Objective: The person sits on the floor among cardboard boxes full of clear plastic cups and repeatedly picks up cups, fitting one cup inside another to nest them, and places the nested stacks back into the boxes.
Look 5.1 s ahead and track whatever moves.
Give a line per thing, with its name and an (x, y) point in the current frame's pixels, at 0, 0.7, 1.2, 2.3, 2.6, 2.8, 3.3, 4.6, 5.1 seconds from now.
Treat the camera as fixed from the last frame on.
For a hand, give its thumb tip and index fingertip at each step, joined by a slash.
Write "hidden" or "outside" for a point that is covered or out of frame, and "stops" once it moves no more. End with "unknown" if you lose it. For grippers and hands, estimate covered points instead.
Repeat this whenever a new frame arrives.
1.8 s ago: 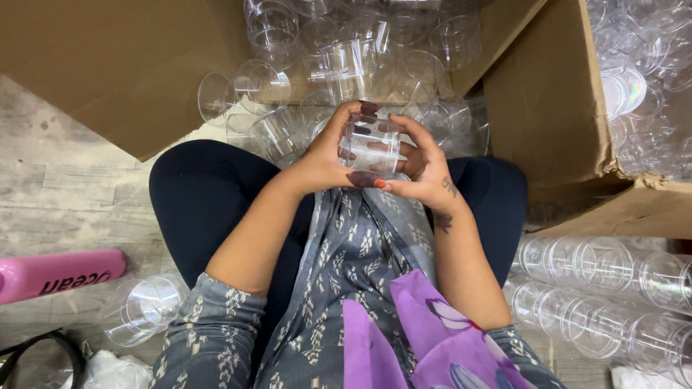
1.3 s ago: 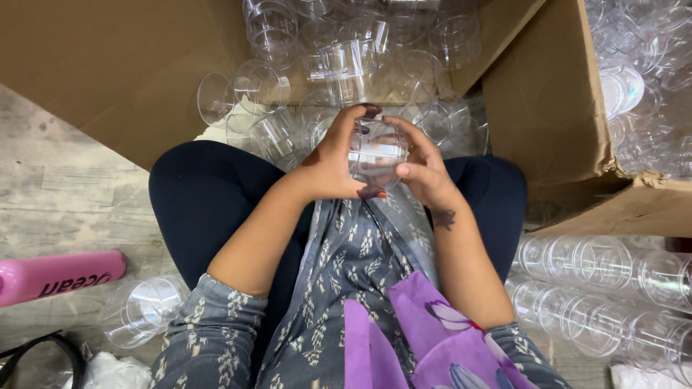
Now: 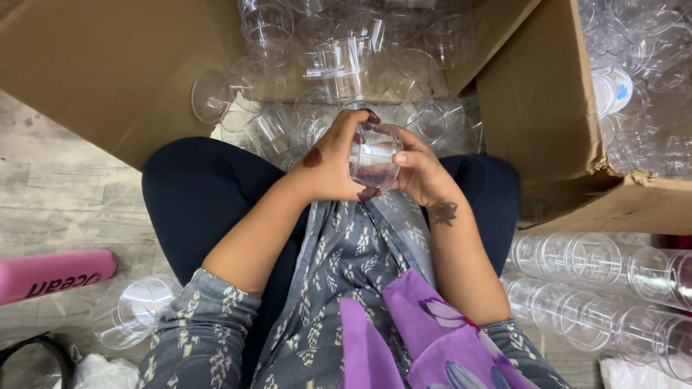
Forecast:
clear plastic cup with lid: (375, 155) (593, 230) (623, 272) (619, 265) stops
clear plastic cup: hidden hidden hidden (270, 117) (288, 128) (323, 158) (316, 139) (347, 149) (381, 147)
clear plastic lid: hidden hidden hidden hidden (372, 120) (366, 125) (343, 131) (366, 147) (392, 146)
left hand: (376, 190)/(370, 117) (254, 95)/(246, 73) (257, 94)/(219, 78) (247, 84)/(266, 72) (295, 120)/(296, 96) (327, 158)/(323, 120) (307, 131)/(305, 107) (354, 182)/(335, 118) (391, 179)/(368, 111)
right hand: (399, 158)/(377, 128) (570, 255)/(650, 221) (586, 265)/(648, 264) (325, 159)/(321, 139) (380, 118)/(371, 119) (378, 119)/(360, 129) (344, 136)/(340, 121) (374, 160)/(377, 129) (407, 126)/(378, 115)

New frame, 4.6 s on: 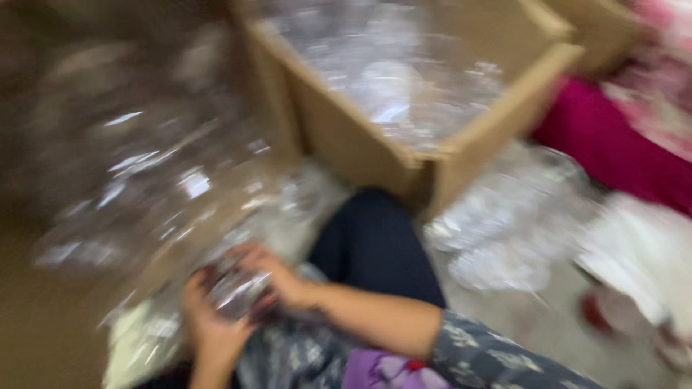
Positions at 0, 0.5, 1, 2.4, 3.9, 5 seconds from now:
clear plastic cup: (236, 290) (257, 273) (286, 305) (310, 321) (292, 365) (532, 289)
clear plastic lid: (247, 279) (273, 252) (295, 277) (318, 293) (314, 347) (544, 280)
left hand: (270, 302)/(209, 270) (289, 285)/(219, 255) (320, 316)/(252, 285) (335, 346)/(278, 314) (328, 385)/(265, 345) (285, 353)/(236, 325)
right hand: (262, 283)/(244, 256) (268, 231)/(243, 236) (291, 260)/(261, 257) (316, 278)/(291, 270) (338, 387)/(284, 318) (530, 291)/(555, 222)

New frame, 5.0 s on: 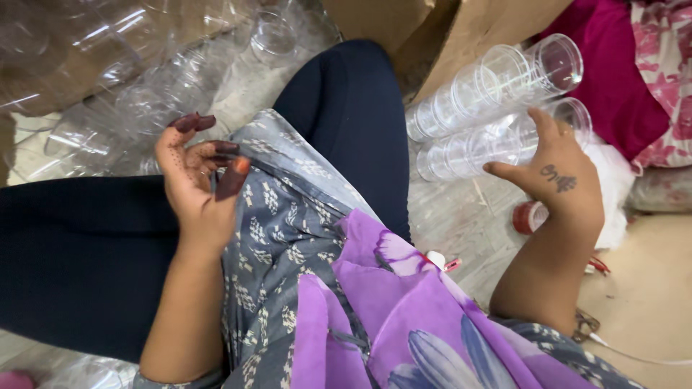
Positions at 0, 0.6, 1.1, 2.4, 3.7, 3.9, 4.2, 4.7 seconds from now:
clear plastic cup: hidden hidden (157, 94) (241, 158) (300, 219) (301, 218) (294, 200) (288, 193)
clear plastic lid: hidden hidden (217, 85) (262, 146) (322, 212) (324, 210) (313, 189) (306, 181)
left hand: (244, 160)/(189, 121) (180, 105)/(104, 70) (213, 128)/(151, 57) (271, 191)/(209, 119) (317, 258)/(294, 194) (318, 251)/(290, 187) (316, 229)/(275, 167) (311, 221)/(268, 162)
right hand: (491, 168)/(538, 107) (324, 159)/(309, 89) (214, 95)/(203, 71) (285, 169)/(294, 146) (341, 258)/(290, 202) (335, 254)/(288, 191) (313, 232)/(286, 158) (299, 213)/(290, 148)

